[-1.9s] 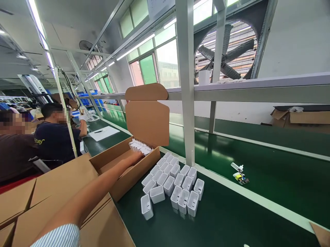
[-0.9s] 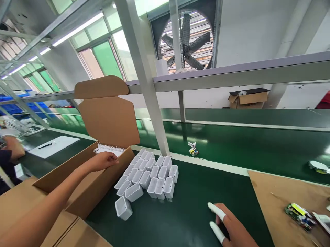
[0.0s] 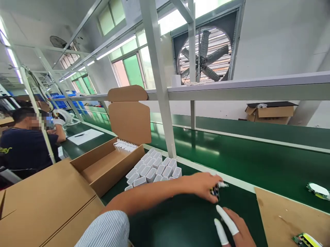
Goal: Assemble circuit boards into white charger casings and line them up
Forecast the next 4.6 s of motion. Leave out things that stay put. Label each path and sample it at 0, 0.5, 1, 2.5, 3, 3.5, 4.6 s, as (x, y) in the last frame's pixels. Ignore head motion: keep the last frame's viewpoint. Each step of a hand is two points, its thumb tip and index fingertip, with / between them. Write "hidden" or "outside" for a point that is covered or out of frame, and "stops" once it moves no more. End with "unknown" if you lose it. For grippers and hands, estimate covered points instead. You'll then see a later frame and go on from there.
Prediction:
circuit board with plug cap: (216, 191) (212, 217) (212, 217) (217, 199) (213, 200) (214, 200) (218, 207)
white charger casing: (131, 197) (131, 197) (131, 197) (204, 195) (203, 197) (205, 199) (209, 203)
left hand: (217, 203)/(222, 182) (123, 167)/(121, 159) (124, 182)/(122, 178) (206, 205)/(204, 175) (206, 204)/(206, 177) (207, 207)/(208, 179) (212, 214)/(214, 182)

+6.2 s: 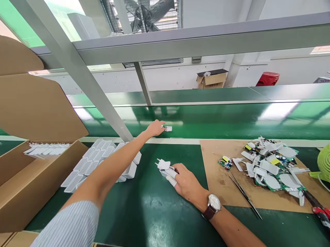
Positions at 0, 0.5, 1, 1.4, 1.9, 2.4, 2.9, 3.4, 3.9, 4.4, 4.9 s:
white charger casing: (166, 170) (171, 167) (176, 171) (177, 163) (181, 158) (181, 162) (181, 162) (184, 160) (184, 150) (197, 143) (197, 146)
circuit board with plug cap: hidden (163, 167) (156, 163) stops
right hand: (170, 178)/(167, 174) (175, 174)/(170, 171) (174, 166)/(171, 169) (180, 163)/(180, 158) (186, 158)/(185, 153) (182, 159)/(179, 159) (181, 162)/(178, 160) (183, 165)/(182, 160) (188, 166)/(181, 161) (180, 176)/(175, 176) (163, 179)/(159, 168)

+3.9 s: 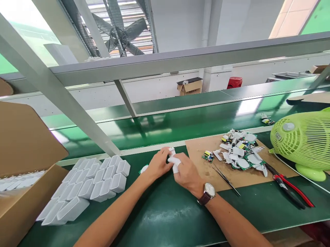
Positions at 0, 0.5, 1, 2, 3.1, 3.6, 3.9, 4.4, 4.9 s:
white charger casing: (171, 154) (182, 145) stops
circuit board with plug cap: (144, 169) (144, 169) (149, 172) (168, 177) (162, 177) (163, 177) (164, 179) hidden hidden
white charger casing: (118, 183) (118, 183) (117, 186) (151, 177) (153, 179) (153, 179) (156, 181) (153, 176) (155, 176)
left hand: (172, 161)/(173, 156) (180, 150)/(178, 143) (119, 194)/(115, 191) (153, 187)/(147, 165) (155, 184)/(149, 163) (156, 184)/(149, 163) (158, 188)/(153, 164) (148, 181)/(145, 161) (146, 174)/(147, 163)
right hand: (176, 166)/(169, 163) (170, 178)/(166, 179) (155, 185)/(149, 175) (170, 180)/(162, 170) (166, 182)/(155, 167) (167, 182)/(156, 166) (163, 184)/(155, 170) (160, 180)/(152, 175) (159, 181)/(152, 175)

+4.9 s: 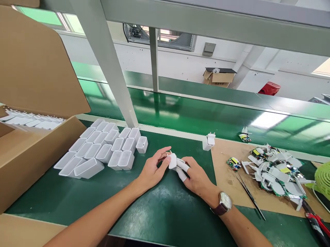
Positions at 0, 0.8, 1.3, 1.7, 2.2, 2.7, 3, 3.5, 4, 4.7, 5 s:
white charger casing: (174, 163) (184, 164) (181, 162) (179, 165) (181, 146) (204, 139) stops
circuit board with plug cap: (244, 137) (244, 137) (244, 137) (244, 137) (244, 137) (244, 137) (244, 137) (216, 135) (197, 197) (194, 161) (194, 159)
white charger casing: (142, 144) (142, 144) (142, 144) (142, 144) (142, 144) (142, 144) (142, 144) (142, 144) (142, 146) (170, 160) (169, 155)
left hand: (170, 159)/(171, 147) (181, 171)/(178, 153) (179, 170)/(180, 164) (183, 174)/(184, 170) (185, 153)/(184, 148) (207, 138)/(201, 136) (206, 126)/(202, 121) (186, 136)/(185, 124) (145, 151)/(144, 150) (166, 166)/(177, 152) (171, 164)/(172, 158)
right hand: (180, 170)/(174, 162) (186, 160)/(179, 163) (176, 173)/(185, 148) (175, 176)/(181, 150) (178, 170)/(183, 157) (177, 172)/(180, 170) (178, 173)/(180, 172) (192, 162)/(189, 158) (191, 189)/(184, 169) (195, 168)/(193, 152) (195, 167)/(195, 151)

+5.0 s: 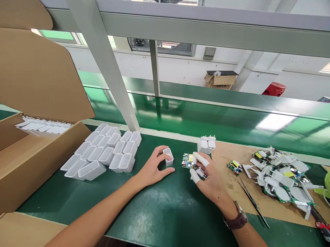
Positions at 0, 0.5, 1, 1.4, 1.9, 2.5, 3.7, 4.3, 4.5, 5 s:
circuit board with plug cap: (189, 161) (179, 167) (180, 167) (182, 166) (182, 167) (183, 167) hidden hidden hidden hidden
white charger casing: (168, 157) (171, 164) (171, 165) (172, 166) (172, 166) (173, 167) (175, 167) (179, 168) (183, 168) (181, 166)
left hand: (170, 167)/(171, 160) (171, 170)/(174, 150) (171, 171)/(175, 150) (173, 171)/(176, 151) (173, 172)/(177, 151) (175, 174)/(178, 152) (175, 170)/(172, 147) (180, 181)/(175, 153) (182, 178)/(179, 156) (175, 168)/(179, 155)
right hand: (193, 170)/(193, 154) (188, 176)/(187, 161) (189, 177)/(185, 160) (189, 177)/(185, 160) (189, 177)/(186, 159) (188, 177)/(184, 159) (181, 175)/(175, 166) (184, 167)/(178, 164) (187, 163)/(177, 167) (181, 173)/(186, 159)

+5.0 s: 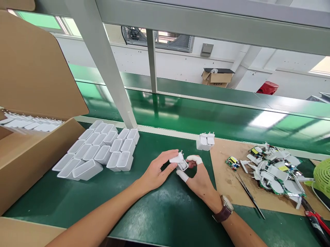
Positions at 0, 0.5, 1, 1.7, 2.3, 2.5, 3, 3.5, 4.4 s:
white charger casing: (181, 163) (179, 169) (179, 166) (193, 137) (195, 138) (195, 138) (193, 135) (196, 135) (195, 139)
circuit board with plug cap: (233, 163) (233, 163) (233, 163) (233, 163) (228, 160) (206, 172) (197, 174) (197, 174) (190, 173)
white charger casing: (125, 161) (125, 161) (125, 161) (125, 161) (125, 161) (125, 161) (125, 161) (125, 161) (161, 169)
left hand: (175, 166)/(179, 152) (182, 182)/(181, 174) (186, 176)/(184, 171) (198, 141)/(195, 138) (133, 149)/(129, 140) (161, 168)/(162, 156) (201, 148)/(190, 123) (199, 146)/(191, 122) (157, 175)/(157, 176)
right hand: (181, 170)/(186, 156) (175, 178)/(180, 152) (175, 178)/(181, 150) (210, 151)/(214, 133) (237, 162)/(233, 157) (212, 178)/(207, 169) (200, 146)/(207, 130) (212, 145)/(215, 133) (192, 182)/(188, 163)

